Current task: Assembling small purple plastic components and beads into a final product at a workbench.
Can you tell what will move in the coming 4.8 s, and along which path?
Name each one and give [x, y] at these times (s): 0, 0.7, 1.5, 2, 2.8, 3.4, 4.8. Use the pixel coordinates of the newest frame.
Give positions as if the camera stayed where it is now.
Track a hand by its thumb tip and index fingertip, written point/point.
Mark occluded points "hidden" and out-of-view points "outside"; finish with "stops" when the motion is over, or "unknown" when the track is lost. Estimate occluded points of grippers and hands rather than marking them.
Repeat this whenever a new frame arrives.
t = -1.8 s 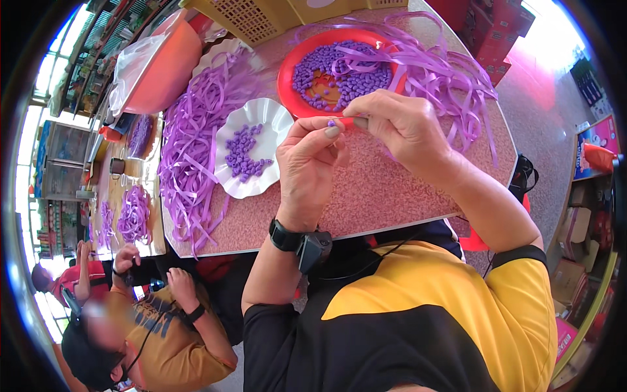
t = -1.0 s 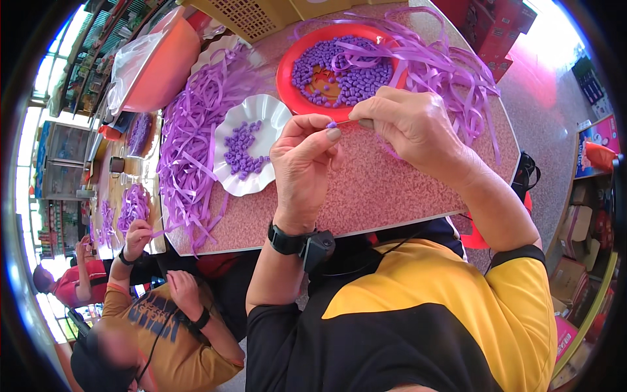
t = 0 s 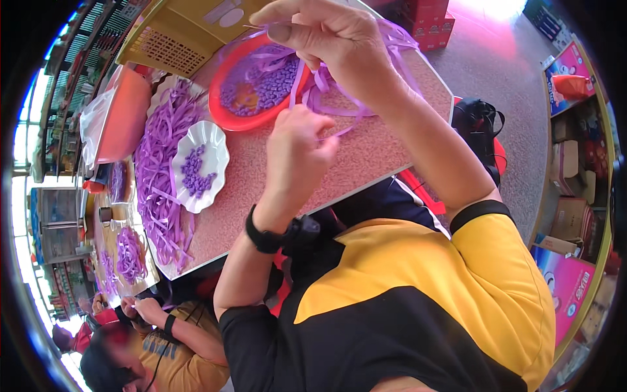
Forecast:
thin metal needle: [251, 25] [259, 42] [255, 90] [254, 117] [258, 122] [262, 127] [272, 101]
purple ribbon strand: [296, 86] [270, 126] [254, 156] [302, 169] [302, 173] [303, 180] [287, 158]
left hand: [331, 138]/[327, 128] [217, 150]/[224, 143] [201, 153]/[207, 148] [244, 128]/[253, 123] [250, 135]/[258, 131] [257, 138]/[265, 135] [247, 138]/[248, 137]
right hand: [273, 32]/[263, 29] [281, 49]/[274, 58] [285, 134]/[287, 133] [280, 105]/[262, 105] [280, 109]/[264, 109] [284, 113]/[271, 112] [292, 84]/[281, 85]

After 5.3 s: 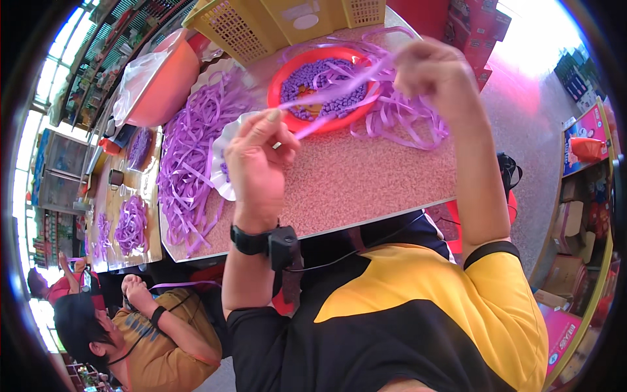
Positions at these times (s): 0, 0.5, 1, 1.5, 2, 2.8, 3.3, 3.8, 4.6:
thin metal needle: [353, 109] [359, 106] [364, 104] [359, 106] [364, 101] [362, 102] [362, 102] [361, 113] [350, 118]
purple ribbon strand: [331, 94] [299, 71] [144, 129] hidden hidden hidden hidden hidden hidden
left hand: [271, 112]/[279, 115] [200, 36]/[214, 38] [135, 117]/[132, 115] [234, 162]/[228, 152] [231, 154]/[228, 145] [224, 159]/[225, 152] [228, 149]/[232, 142] [242, 161]/[245, 152] [248, 154]/[248, 150]
right hand: [409, 60]/[399, 60] [402, 61]/[390, 59] [378, 94]/[369, 96] [379, 110]/[368, 108] [377, 106]/[371, 102] [382, 95]/[370, 92] [377, 109]/[372, 102] [373, 118]/[369, 110] [375, 117]/[359, 113]

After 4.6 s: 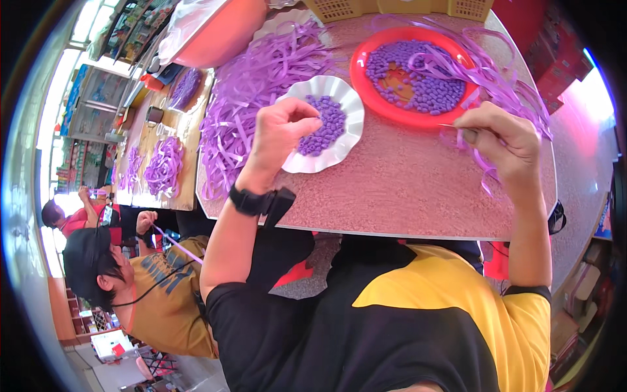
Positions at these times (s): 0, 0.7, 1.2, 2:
thin metal needle: [447, 125] [407, 149] [411, 151] [412, 160]
small purple bead: hidden [400, 149] [404, 151] [409, 162]
left hand: [315, 125]/[315, 120] [403, 155]/[395, 142] [410, 158]/[400, 146] [408, 171]/[403, 160]
right hand: [472, 135]/[460, 125] [439, 149]/[423, 143] [442, 150]/[423, 146] [437, 157]/[421, 154]

